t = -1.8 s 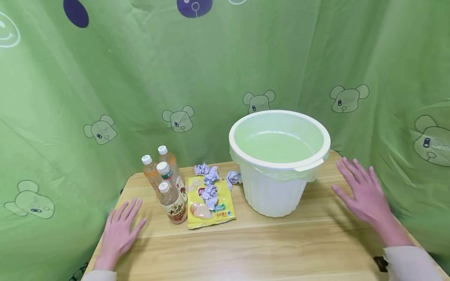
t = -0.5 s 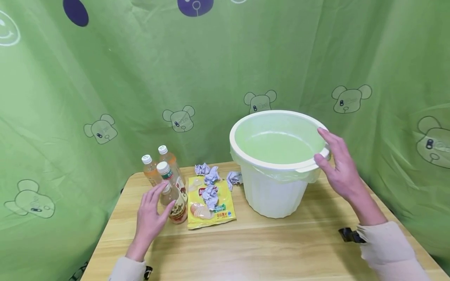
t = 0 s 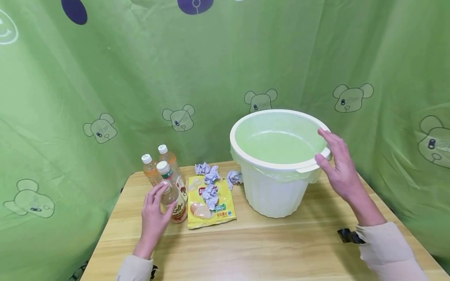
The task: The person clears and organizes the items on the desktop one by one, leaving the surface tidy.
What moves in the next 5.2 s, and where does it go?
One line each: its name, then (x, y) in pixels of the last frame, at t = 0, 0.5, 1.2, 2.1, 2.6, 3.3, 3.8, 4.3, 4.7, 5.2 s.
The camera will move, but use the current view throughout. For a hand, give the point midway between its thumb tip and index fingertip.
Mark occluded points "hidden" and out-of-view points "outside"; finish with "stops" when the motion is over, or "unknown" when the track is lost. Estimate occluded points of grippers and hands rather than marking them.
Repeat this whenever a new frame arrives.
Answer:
tea bottle with cream and brown label: (175, 205) (175, 204) (174, 196) (182, 169) (184, 150) (214, 128) (233, 128) (244, 133) (249, 138) (253, 143)
left hand: (184, 193) (185, 195) (183, 188) (180, 163) (175, 144) (202, 120) (222, 117) (237, 120) (247, 123) (260, 131)

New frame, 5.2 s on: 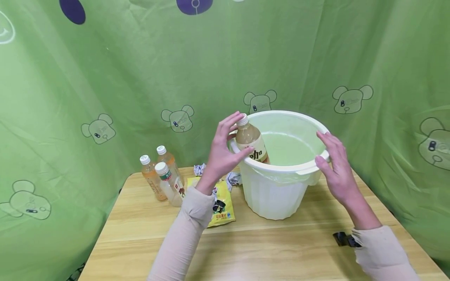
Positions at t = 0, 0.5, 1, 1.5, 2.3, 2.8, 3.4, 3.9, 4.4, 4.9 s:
left hand: (259, 132) (260, 133) (260, 134) (243, 136) (181, 161) (178, 167) (179, 173) (180, 175) (181, 175) (182, 169)

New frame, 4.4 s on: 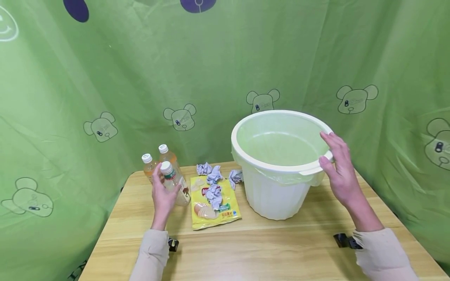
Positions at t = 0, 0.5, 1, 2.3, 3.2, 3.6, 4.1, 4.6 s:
clear water bottle with green and white label: (176, 184) (178, 179) (183, 170) (188, 124) (239, 126) (250, 134) (294, 160) (294, 160)
left hand: (182, 174) (184, 168) (188, 160) (178, 124) (229, 123) (243, 125) (255, 132) (256, 134)

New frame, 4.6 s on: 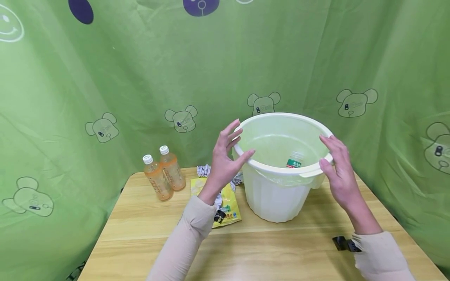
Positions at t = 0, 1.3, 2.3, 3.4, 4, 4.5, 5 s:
orange-labeled drink bottle: (157, 179) (157, 179) (157, 179) (159, 179) (157, 173) (166, 161) (186, 146)
left hand: (257, 136) (165, 147) (164, 169) (166, 170) (166, 166) (175, 157) (194, 144)

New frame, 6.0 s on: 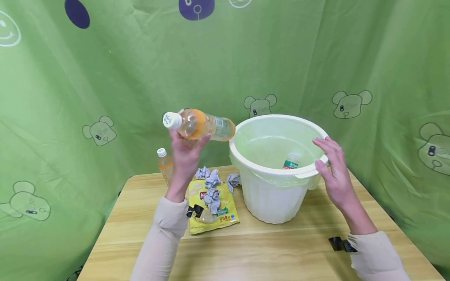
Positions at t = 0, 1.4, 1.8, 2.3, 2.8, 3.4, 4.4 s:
orange-labeled drink bottle: (202, 126) (241, 135) (247, 141) (275, 154) stops
left hand: (209, 124) (246, 131) (257, 135) (259, 137) (258, 137) (225, 128) (175, 154)

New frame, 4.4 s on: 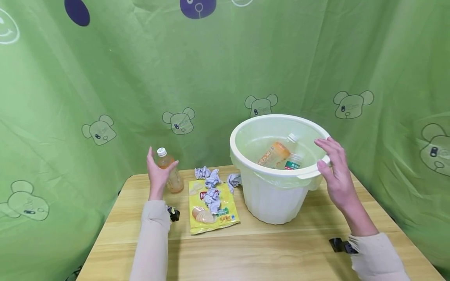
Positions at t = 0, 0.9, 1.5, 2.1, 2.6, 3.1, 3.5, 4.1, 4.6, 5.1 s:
orange-labeled drink bottle: (170, 171) (171, 172) (171, 172) (172, 166) (178, 155) (184, 146) (183, 136) (192, 127) (202, 124) (221, 121)
left hand: (176, 154) (180, 161) (180, 161) (182, 156) (186, 145) (189, 138) (185, 129) (189, 122) (200, 119) (221, 118)

